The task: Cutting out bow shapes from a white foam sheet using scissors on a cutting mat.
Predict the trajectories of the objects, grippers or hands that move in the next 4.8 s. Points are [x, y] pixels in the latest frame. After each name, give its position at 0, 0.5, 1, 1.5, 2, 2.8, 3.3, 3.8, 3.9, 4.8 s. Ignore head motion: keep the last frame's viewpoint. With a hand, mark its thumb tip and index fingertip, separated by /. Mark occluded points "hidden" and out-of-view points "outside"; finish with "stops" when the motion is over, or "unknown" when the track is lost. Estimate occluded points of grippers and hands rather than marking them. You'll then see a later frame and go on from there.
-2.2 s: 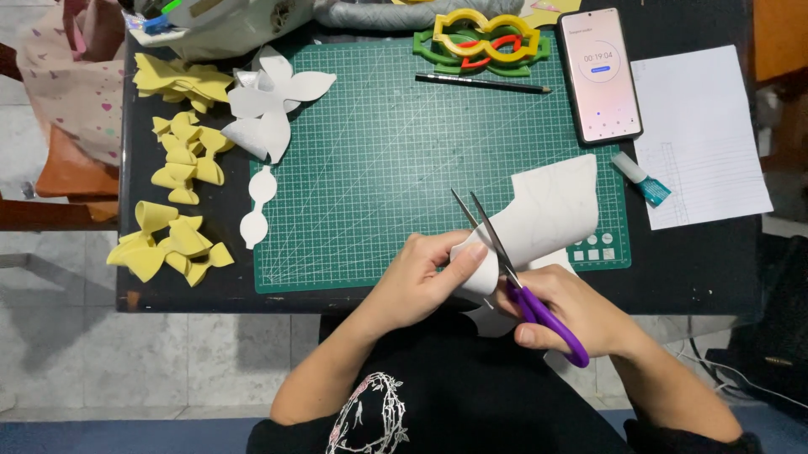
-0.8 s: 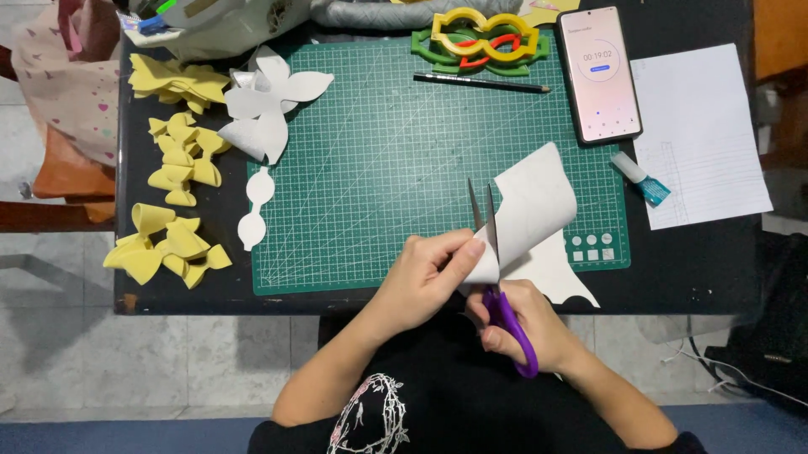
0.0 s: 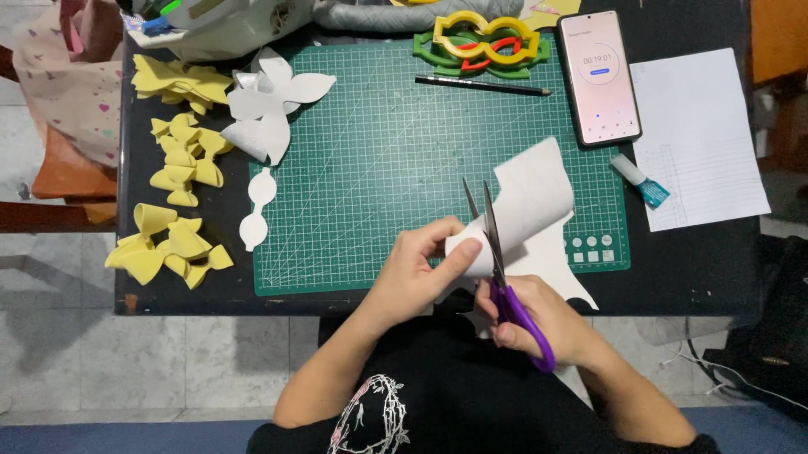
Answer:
purple-handled scissors: [502, 288] [573, 289] [534, 243] [539, 234] [535, 208] [563, 164] [541, 188] [521, 296] [508, 282] [509, 284]
large white foam sheet: [528, 240] [499, 239] [498, 249] [495, 247] [491, 238] [484, 237] stops
white foam bow cutout: hidden hidden hidden hidden [442, 219] [500, 181] [480, 193] [474, 185] [477, 188] [487, 194]
left hand: [476, 246]/[472, 258] [443, 215]/[449, 221] [467, 229]/[473, 227] [465, 225]/[468, 217] [455, 211]/[455, 205] [489, 211]/[482, 236] [484, 216]/[479, 213] [473, 203]/[477, 197] [479, 212]/[481, 204] [494, 232]/[491, 235]
right hand: [501, 332]/[499, 321] [589, 354]/[603, 316] [537, 300]/[566, 273] [539, 291]/[575, 255] [533, 265]/[564, 239] [509, 198]/[512, 204] [490, 216]/[498, 218] [515, 343]/[511, 329] [498, 328]/[501, 313] [494, 324]/[503, 311]

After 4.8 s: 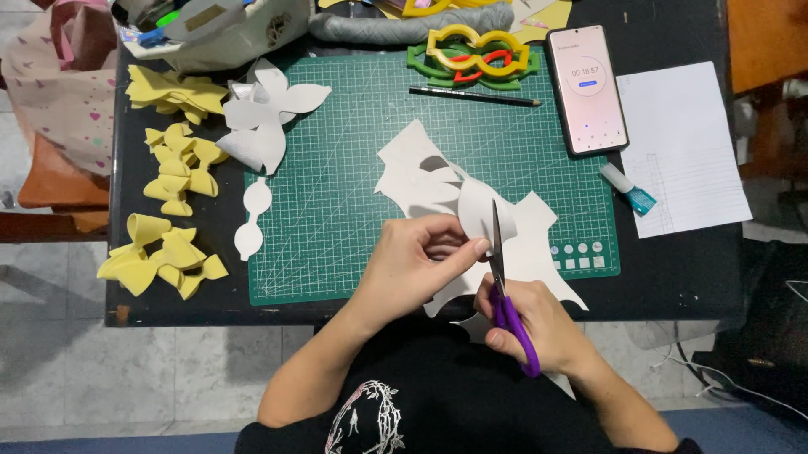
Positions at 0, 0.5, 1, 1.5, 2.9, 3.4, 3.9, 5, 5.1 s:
white foam bow cutout: [478, 208] [480, 209] [478, 206] [455, 189] [457, 194] [459, 195] [466, 200] [476, 199] [477, 200]
left hand: [486, 246]/[483, 248] [484, 231]/[479, 219] [484, 226]/[473, 203] [485, 238]/[465, 215] [475, 242]/[456, 189] [473, 248]/[453, 184] [480, 251]/[461, 185] [485, 248]/[472, 185] [478, 248]/[468, 188]

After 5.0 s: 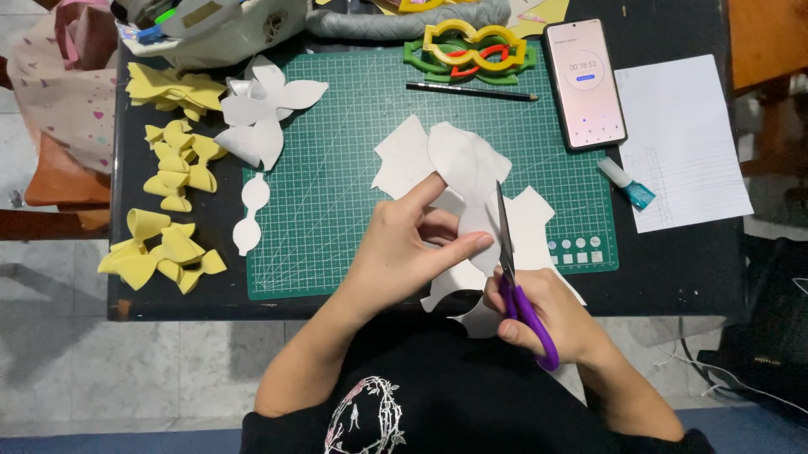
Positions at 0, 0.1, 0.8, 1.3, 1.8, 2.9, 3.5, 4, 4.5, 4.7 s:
white foam bow cutout: [475, 193] [476, 194] [481, 203] [483, 206] [487, 210] [490, 218] [494, 224] [493, 220] [490, 240] [490, 242]
left hand: [484, 242]/[471, 179] [477, 241]/[467, 182] [479, 251]/[474, 187] [480, 255]/[477, 187] [474, 253]/[479, 192] [472, 254]/[484, 197] [478, 263]/[490, 199] [473, 257]/[485, 186] [488, 262]/[472, 207] [490, 255]/[480, 240]
right hand: [489, 330]/[504, 313] [488, 330]/[507, 316] [489, 337]/[499, 315] [490, 340]/[512, 325] [489, 344]/[513, 324] [492, 343]/[529, 326] [491, 339]/[523, 318] [491, 338]/[527, 320] [472, 323]/[506, 319] [475, 323]/[501, 322]

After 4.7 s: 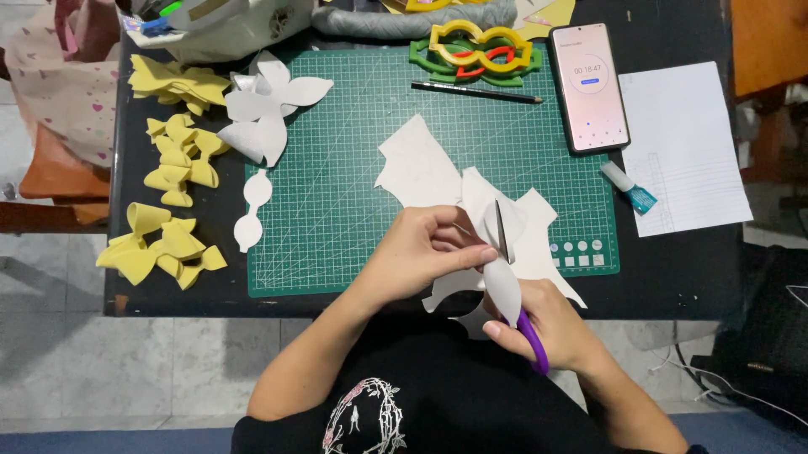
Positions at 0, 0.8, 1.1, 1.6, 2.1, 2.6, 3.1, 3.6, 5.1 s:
purple-handled scissors: [515, 291] [513, 288] [514, 287] [509, 286] [503, 281] [506, 283] [508, 280] stops
left hand: [495, 256]/[486, 240] [489, 254]/[486, 248] [491, 251]/[485, 247] [498, 238]/[491, 245] stops
right hand: [479, 324]/[503, 322] [481, 320]/[514, 321] [482, 317]/[517, 320] [474, 320]/[494, 321] [470, 322]/[477, 312] [477, 326]/[493, 329] [477, 321]/[492, 320] [480, 313]/[498, 324] [480, 312]/[494, 309]

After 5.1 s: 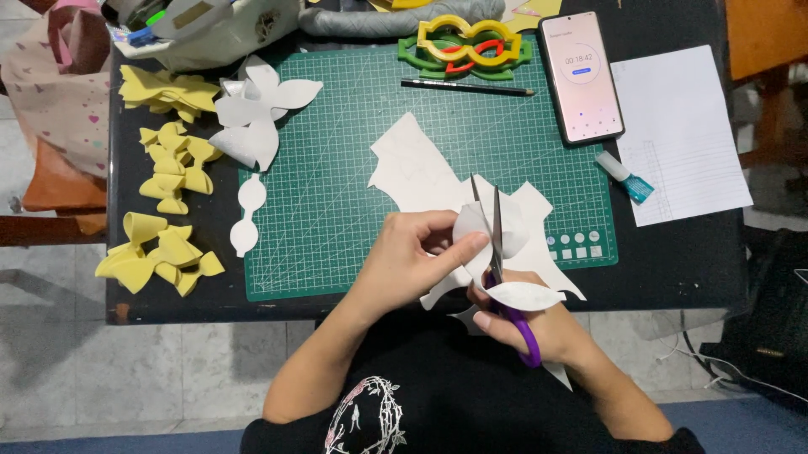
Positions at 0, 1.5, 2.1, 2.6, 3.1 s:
left hand: [481, 240]/[472, 250] [486, 239]/[482, 239] [487, 239]/[483, 239] [484, 235]/[482, 236] [487, 244]/[483, 244]

